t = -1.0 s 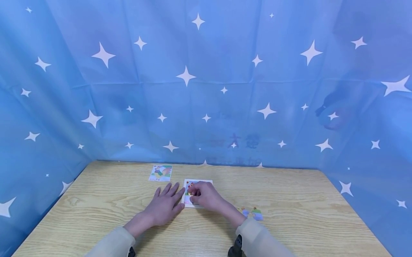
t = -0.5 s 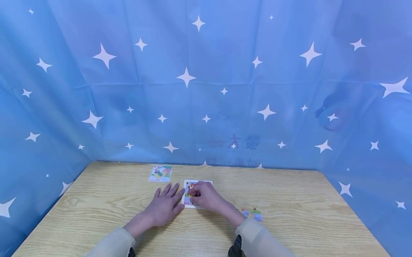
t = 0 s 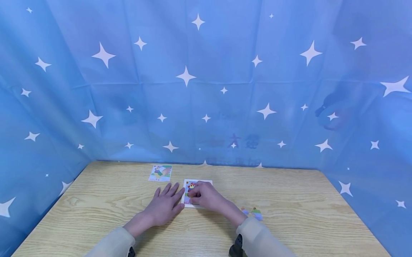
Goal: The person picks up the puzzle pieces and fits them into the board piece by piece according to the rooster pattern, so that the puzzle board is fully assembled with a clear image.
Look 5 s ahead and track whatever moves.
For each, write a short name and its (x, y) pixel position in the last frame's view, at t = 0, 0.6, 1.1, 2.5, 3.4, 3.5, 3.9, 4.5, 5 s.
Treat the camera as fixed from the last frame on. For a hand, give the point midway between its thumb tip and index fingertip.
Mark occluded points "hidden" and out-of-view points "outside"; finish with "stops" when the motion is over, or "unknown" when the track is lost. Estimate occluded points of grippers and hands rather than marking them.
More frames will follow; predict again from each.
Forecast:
yellow and purple puzzle piece: (245, 212) (245, 212) (245, 212) (242, 213) (234, 203) (231, 201) (223, 197) (214, 197) (211, 199)
right hand: (193, 199) (194, 201) (210, 190) (248, 213) (240, 203) (238, 202) (230, 198) (221, 198) (218, 199)

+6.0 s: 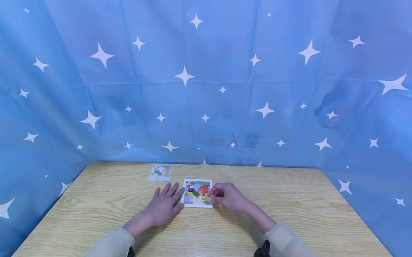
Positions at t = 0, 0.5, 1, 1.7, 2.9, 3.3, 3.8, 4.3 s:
yellow and purple puzzle piece: (208, 198) (203, 198) (199, 199) stops
right hand: (215, 200) (210, 200) (207, 200) (204, 199) (201, 201) (201, 202) (213, 199) (243, 195)

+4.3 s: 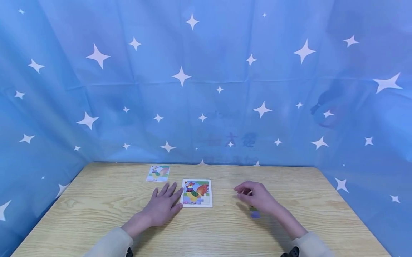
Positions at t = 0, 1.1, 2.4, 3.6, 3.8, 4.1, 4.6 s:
green and purple corner puzzle piece: (255, 213) (255, 213) (237, 199) (221, 200) stops
right hand: (241, 194) (257, 210) (243, 195) (227, 194) (227, 194) (228, 194) (225, 194)

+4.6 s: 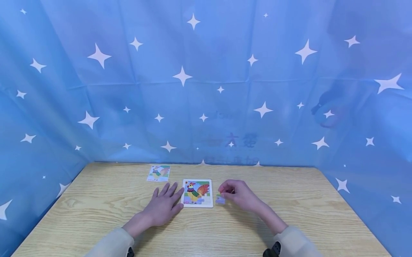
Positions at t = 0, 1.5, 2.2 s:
green and purple corner puzzle piece: (220, 199) (206, 199) hidden
right hand: (225, 194) (209, 196) unknown

